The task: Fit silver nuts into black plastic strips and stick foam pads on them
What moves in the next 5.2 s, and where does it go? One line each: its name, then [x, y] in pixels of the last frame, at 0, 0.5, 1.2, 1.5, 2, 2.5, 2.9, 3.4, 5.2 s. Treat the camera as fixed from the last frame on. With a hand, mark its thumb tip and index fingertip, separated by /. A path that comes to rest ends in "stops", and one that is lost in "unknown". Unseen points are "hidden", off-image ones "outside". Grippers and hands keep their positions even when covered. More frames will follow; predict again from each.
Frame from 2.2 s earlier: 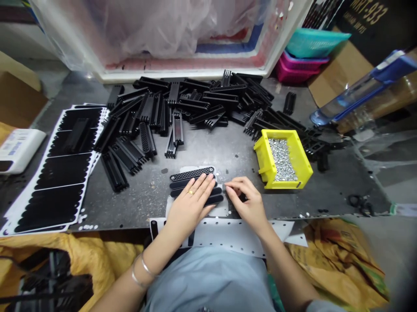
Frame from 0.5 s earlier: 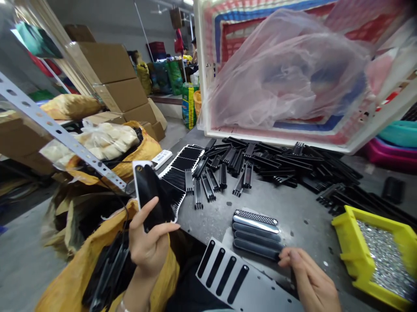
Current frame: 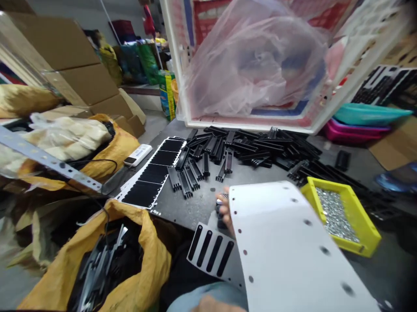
bunch of black plastic strips: [222, 212] [222, 212] [222, 212] [222, 212] [222, 212] [222, 212] [222, 212] [270, 197] [240, 207]
full sheet of black foam pads: [287, 247] [213, 246] [214, 239] [179, 229] stops
mostly empty white backing sheet: [218, 254] [218, 254] [218, 254] [218, 254] [218, 254] [218, 254] [218, 254] [218, 254] [284, 278]
black foam pad: hidden hidden [298, 246] [230, 196] [229, 195] [234, 196] [238, 195] hidden hidden
black foam pad: [225, 258] hidden hidden hidden hidden hidden hidden hidden [265, 277]
black foam pad: [214, 253] hidden hidden hidden hidden hidden hidden hidden [246, 257]
black foam pad: [205, 248] hidden hidden hidden hidden hidden hidden hidden [229, 251]
black foam pad: [195, 242] hidden hidden hidden hidden hidden hidden hidden [213, 240]

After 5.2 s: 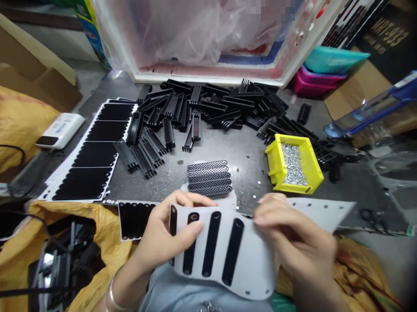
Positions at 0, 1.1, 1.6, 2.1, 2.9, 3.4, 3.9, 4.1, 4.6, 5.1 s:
mostly empty white backing sheet: [251, 247] [227, 247] [221, 242] [224, 242] [223, 242] [243, 231] [218, 234] stops
black foam pad: [233, 251] [204, 248] [199, 194] [197, 195] [206, 191] [211, 190] hidden hidden hidden hidden
black foam pad: [212, 244] [195, 236] [192, 235] [192, 235] [192, 235] [205, 238] [198, 187] [198, 187] [205, 186] [206, 186]
black foam pad: [190, 244] [187, 237] [182, 235] stops
left hand: [205, 223]/[195, 218] [194, 209]/[190, 206] [183, 204]/[185, 204] [189, 195]/[190, 200] [188, 196]/[186, 191] [188, 195]/[181, 198] [187, 188]/[190, 187] [187, 188]/[192, 188] [190, 187]/[190, 193] [190, 187]/[188, 193]

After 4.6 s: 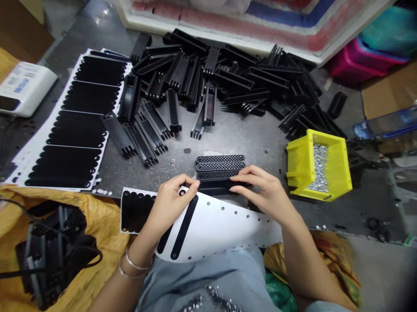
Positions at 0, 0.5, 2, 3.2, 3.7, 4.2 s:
mostly empty white backing sheet: [222, 227] [226, 229] [221, 224] [262, 253] [278, 244] [286, 240]
black foam pad: [216, 185] [217, 184] hidden [226, 183] stops
black foam pad: [184, 227] [184, 227] [208, 176] [225, 173] stops
black foam pad: [166, 236] [166, 236] [166, 236] hidden [265, 260] [256, 211]
left hand: [197, 183]/[197, 189] [197, 183]/[194, 189] [197, 175]/[197, 178] [245, 263]/[270, 272] [283, 306]/[284, 292] [246, 261]/[252, 216]
right hand: [230, 187]/[225, 180] [239, 183]/[234, 182] [212, 181]/[206, 180] [260, 253]/[257, 253] unknown

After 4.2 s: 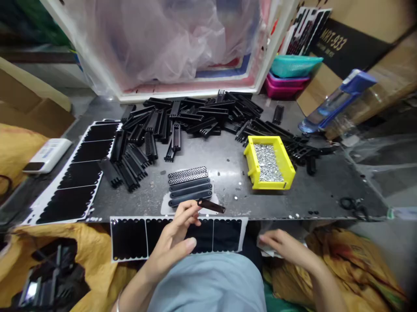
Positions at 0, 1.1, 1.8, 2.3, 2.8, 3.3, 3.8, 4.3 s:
full sheet of black foam pads: [176, 237] [176, 237] [176, 237] [176, 237] [164, 234] [176, 233] stops
black foam pad: [211, 206] [176, 183] [186, 180] [188, 178] [188, 178] hidden hidden hidden
black foam pad: hidden hidden hidden hidden [240, 222] [171, 172] [175, 176] [178, 176]
left hand: [192, 241]/[200, 207] [167, 184]/[171, 186] [169, 182]/[170, 187] [198, 222]/[202, 210] [211, 204]/[215, 206] [162, 179]/[166, 176] [167, 177]/[172, 177] [169, 178]/[172, 180]
right hand: [257, 237]/[259, 245] [178, 184]/[173, 184] [196, 176]/[194, 178] [232, 223]/[228, 219] [252, 227]/[253, 223] [181, 174]/[172, 172] [175, 178]/[173, 180] [181, 177]/[178, 175]

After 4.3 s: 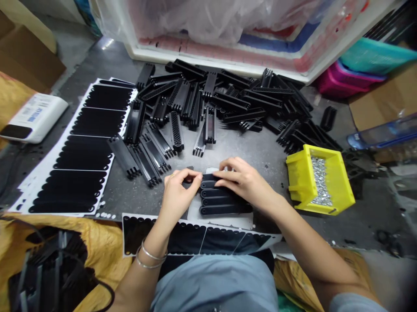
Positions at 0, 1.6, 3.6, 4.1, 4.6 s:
left hand: [200, 177]/[201, 179] [215, 215]/[212, 169] unknown
right hand: [219, 181]/[213, 176] [241, 215]/[248, 183] [136, 294]/[143, 290] [117, 241]/[140, 238] [217, 198]/[199, 183]

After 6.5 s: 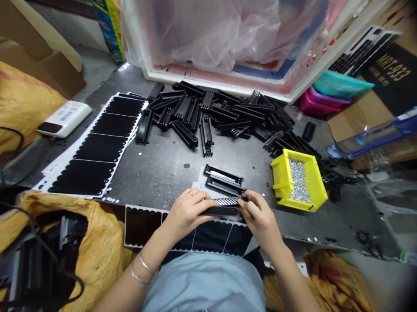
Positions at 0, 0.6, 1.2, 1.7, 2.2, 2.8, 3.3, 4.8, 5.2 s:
black plastic strip: [224, 175] [224, 175] [224, 175] [221, 174] [221, 184] [220, 181] [226, 182] [221, 178] [221, 178]
black plastic strip: [223, 211] [222, 211] [221, 208] [220, 206] [221, 206] [220, 205] [225, 203] [220, 199] [220, 199]
black plastic strip: [225, 202] [222, 201] [221, 200] [220, 199] [221, 199] [220, 197] [226, 196] [221, 191] [221, 191]
black plastic strip: [207, 132] [207, 132] [207, 132] [207, 132] [207, 132] [221, 170] [224, 174] [220, 172] [220, 172]
pinch of silver nuts: hidden hidden hidden hidden hidden hidden [300, 179] [219, 181] [219, 181]
left hand: [215, 211]/[216, 202] [216, 214]/[221, 194] [217, 212]/[212, 176] [215, 210]/[200, 168] [214, 208]/[213, 178] [216, 206]/[202, 166] [215, 206]/[218, 167] [208, 184]/[212, 186] [199, 174]/[201, 174]
right hand: [243, 207]/[238, 207] [246, 210]/[234, 202] [240, 194]/[231, 191] [236, 181]/[234, 178] [224, 161]/[224, 172] [233, 176]/[230, 168] [288, 178]/[284, 171] [255, 174]/[249, 171] [297, 176]/[297, 185]

